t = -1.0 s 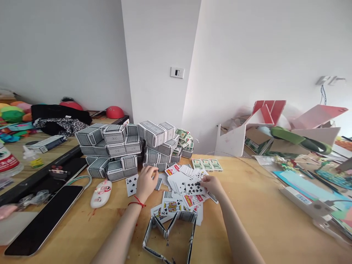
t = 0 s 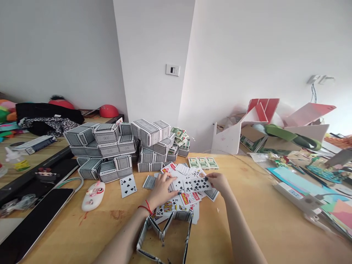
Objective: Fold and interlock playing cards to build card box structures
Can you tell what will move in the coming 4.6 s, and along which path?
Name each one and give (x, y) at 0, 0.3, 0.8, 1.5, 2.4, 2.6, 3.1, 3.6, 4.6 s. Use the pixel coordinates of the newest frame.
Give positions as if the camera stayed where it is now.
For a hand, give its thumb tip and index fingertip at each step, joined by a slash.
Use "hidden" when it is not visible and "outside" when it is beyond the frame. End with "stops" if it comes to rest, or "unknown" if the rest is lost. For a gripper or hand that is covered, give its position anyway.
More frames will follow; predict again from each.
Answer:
black-suited number playing card: (201, 183) (211, 180) (202, 178) (196, 171) (180, 174) (176, 176) (175, 178) (176, 179) (177, 183)
black-suited number playing card: (189, 184) (189, 184) (189, 184) (180, 179) (173, 175) (172, 172) (170, 172) (172, 174) hidden
left hand: (178, 192)/(178, 180) (178, 192)/(178, 180) (181, 196)/(182, 181) (178, 191)/(180, 175) (167, 177)/(168, 176) (168, 176)/(167, 179) (169, 176)/(166, 169) (171, 179)/(172, 176) (173, 181)/(175, 180)
right hand: (210, 180)/(206, 179) (218, 177)/(215, 176) (209, 175)/(206, 175) (202, 170)/(203, 170) (190, 170)/(190, 170) (185, 172)/(184, 173) (180, 177)/(179, 181) (181, 178)/(181, 182) (181, 181)/(181, 185)

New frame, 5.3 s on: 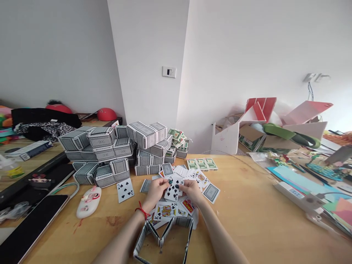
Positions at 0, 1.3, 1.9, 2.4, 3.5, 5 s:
left hand: (170, 183)/(170, 187) (163, 179)/(164, 183) (165, 179)/(166, 187) (166, 181)/(162, 192) (170, 183)/(166, 192) (167, 182)/(169, 181)
right hand: (177, 186)/(179, 190) (172, 187)/(175, 192) (175, 185)/(175, 188) (173, 186)/(177, 192) (173, 188)/(177, 190) (177, 183)/(175, 182)

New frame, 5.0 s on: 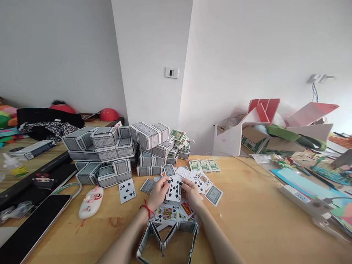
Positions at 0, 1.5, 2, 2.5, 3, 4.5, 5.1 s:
black-suited number playing card: (174, 190) (175, 192) (169, 193) (171, 198) (172, 194) (173, 186) (175, 186)
right hand: (179, 184)/(177, 184) (179, 185)/(177, 183) (177, 186)/(174, 183) (174, 187)/(174, 192) (176, 183)/(175, 190) (180, 181)/(178, 184) (178, 184)/(179, 191)

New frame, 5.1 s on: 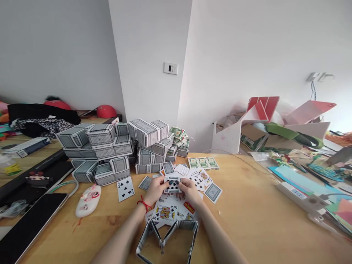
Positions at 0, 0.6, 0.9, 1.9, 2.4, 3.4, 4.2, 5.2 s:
left hand: (172, 182)/(170, 185) (171, 178)/(172, 182) (170, 181)/(168, 185) (167, 181)/(168, 182) (171, 183)/(173, 179) (171, 179)/(171, 178) (174, 181)/(178, 176) (175, 187)/(171, 190)
right hand: (177, 182)/(178, 188) (180, 178)/(179, 180) (179, 180)/(180, 183) (177, 182)/(178, 182) (175, 179)/(175, 185) (177, 181)/(178, 178) (180, 183)/(176, 182) (181, 178)/(180, 181)

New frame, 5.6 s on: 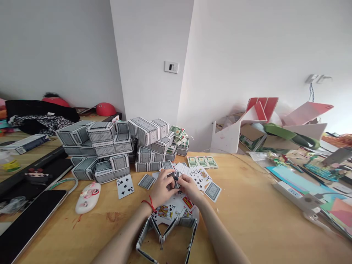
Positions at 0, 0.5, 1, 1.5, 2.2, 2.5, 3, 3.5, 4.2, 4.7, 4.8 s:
left hand: (178, 188)/(173, 189) (174, 188)/(171, 189) (173, 189)/(171, 190) (179, 191)/(179, 188) (172, 186)/(176, 183) (175, 191)/(179, 178) (177, 194)/(178, 177) (177, 193)/(177, 175) (174, 187)/(175, 171) stops
right hand: (178, 178)/(181, 183) (178, 179)/(181, 183) (176, 181)/(179, 185) (175, 184)/(175, 182) (172, 195)/(171, 173) (177, 193)/(174, 171) (181, 190)/(177, 169) (181, 188)/(177, 169) (178, 177)/(176, 171) (176, 179)/(174, 181) (176, 179)/(175, 182)

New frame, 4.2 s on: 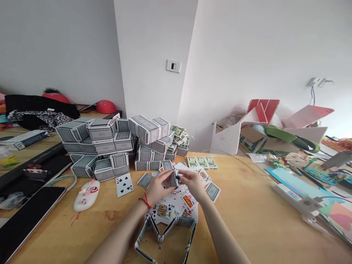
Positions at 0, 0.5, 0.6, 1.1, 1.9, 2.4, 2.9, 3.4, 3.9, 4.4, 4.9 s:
black-suited number playing card: (174, 179) (173, 180) (172, 180) (172, 180) (174, 183) (174, 187) (172, 186) (172, 181) (147, 179) (153, 179) hidden
left hand: (173, 187)/(175, 171) (171, 186)/(174, 171) (171, 187)/(174, 172) (170, 185)/(173, 170) (172, 178)/(172, 180) (171, 181)/(173, 183) (169, 178)/(171, 182) (167, 173)/(167, 177) (148, 185)/(145, 177) (150, 186)/(153, 175) (173, 184)/(177, 179)
right hand: (178, 177)/(176, 171) (176, 178)/(174, 181) (176, 179)/(174, 182) (178, 179)/(175, 184) (176, 174)/(175, 183) (177, 176)/(177, 186) (174, 181)/(171, 181) (178, 175)/(175, 181) (180, 182)/(182, 176) (182, 191)/(182, 180) (185, 177)/(184, 178)

